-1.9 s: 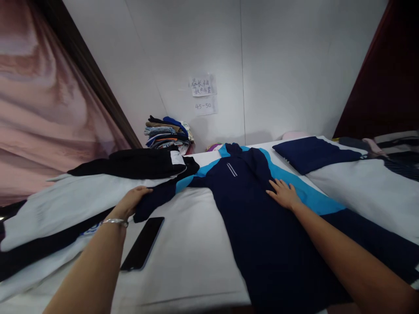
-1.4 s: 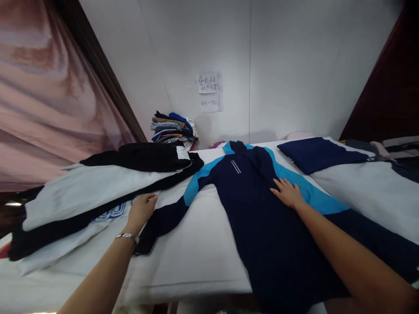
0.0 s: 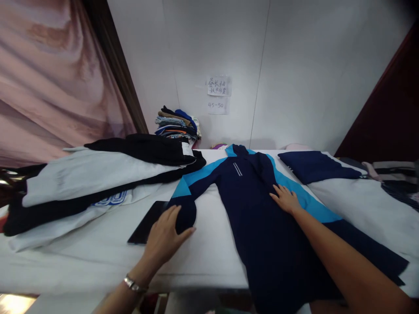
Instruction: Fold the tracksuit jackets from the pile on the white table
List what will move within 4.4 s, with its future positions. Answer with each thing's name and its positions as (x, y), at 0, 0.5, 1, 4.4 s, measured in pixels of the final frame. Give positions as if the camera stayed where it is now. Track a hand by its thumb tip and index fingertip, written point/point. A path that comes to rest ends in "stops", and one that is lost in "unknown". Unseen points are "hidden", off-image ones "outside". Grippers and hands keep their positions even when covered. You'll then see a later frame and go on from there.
navy and turquoise tracksuit jacket: (267, 218) (267, 221) (271, 221) (287, 212)
left hand: (188, 224)/(178, 207) (178, 187)/(179, 194) (205, 183)/(216, 183) (260, 163)/(260, 160)
right hand: (271, 194)/(273, 186) (257, 187)/(254, 181) (221, 185)/(220, 180) (317, 257)/(307, 233)

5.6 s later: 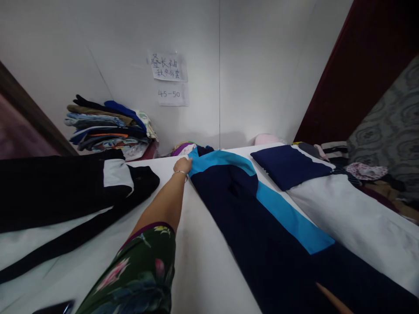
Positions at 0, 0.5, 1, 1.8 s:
left hand: (193, 160)/(190, 164) (201, 169)/(196, 160) (215, 176)/(207, 169) (214, 179)/(207, 171)

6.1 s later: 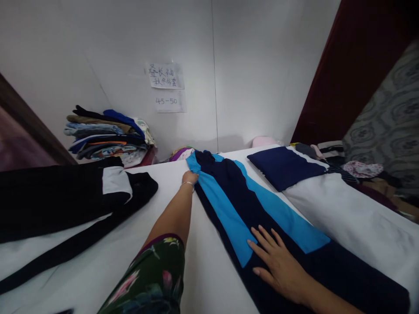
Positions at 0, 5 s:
navy and turquoise tracksuit jacket: (259, 218) (225, 271)
left hand: (198, 171)/(194, 171) (141, 254)/(150, 237)
right hand: (255, 270)/(245, 241) (297, 221)/(288, 214)

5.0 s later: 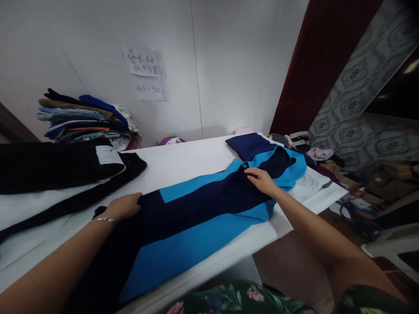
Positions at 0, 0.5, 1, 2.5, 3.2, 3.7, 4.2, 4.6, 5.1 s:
navy and turquoise tracksuit jacket: (200, 209) (195, 205) (195, 208) (194, 203) (197, 203) (199, 205) (192, 210) (192, 209) (190, 205)
left hand: (136, 205)/(142, 197) (136, 209)/(129, 204) (123, 213)/(117, 216) unknown
right hand: (248, 175)/(243, 172) (231, 165)/(229, 159) (233, 170)/(231, 164) (286, 198)/(283, 194) (268, 200)/(263, 197) (269, 202)/(257, 194) (227, 198)/(225, 198) (228, 193)/(229, 198) (223, 187)/(223, 188)

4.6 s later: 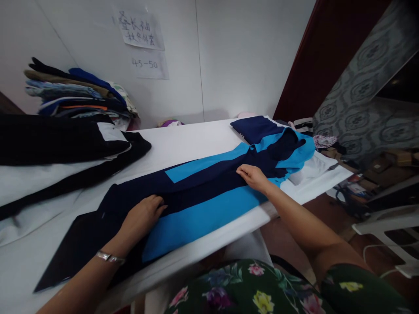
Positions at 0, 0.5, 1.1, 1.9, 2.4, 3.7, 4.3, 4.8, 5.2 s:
navy and turquoise tracksuit jacket: (202, 186) (199, 182) (204, 180) (205, 178) (207, 176) (206, 177) (207, 175) stops
left hand: (166, 205)/(164, 207) (156, 197)/(155, 201) (162, 197)/(158, 203) (158, 201)/(157, 203) (155, 198)/(154, 204) (185, 222)/(187, 207) (214, 186)/(214, 179) (213, 185)/(211, 184) (213, 185)/(212, 183)
right hand: (237, 171)/(238, 176) (231, 166)/(231, 168) (243, 166)/(240, 165) (261, 174)/(260, 172) (265, 161)/(266, 165) (240, 181)/(238, 170) (239, 181)/(237, 172) (275, 171)/(270, 166) (270, 171)/(267, 168)

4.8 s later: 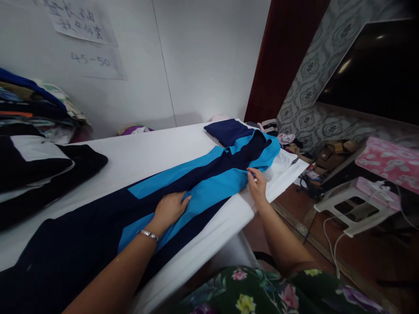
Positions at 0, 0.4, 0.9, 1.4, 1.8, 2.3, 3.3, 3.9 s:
left hand: (190, 196)/(188, 195) (190, 197)/(189, 194) (194, 204)/(197, 197) (193, 205)/(189, 190) (191, 205)/(189, 190) (188, 203)/(189, 190) (182, 206)/(190, 191) (180, 206)/(189, 194)
right hand: (249, 172)/(245, 168) (246, 173)/(243, 170) (245, 171)/(242, 170) (248, 171)/(245, 167) (245, 167)/(243, 166) (242, 177)/(237, 172) (213, 181)/(212, 169) (211, 173)/(213, 169)

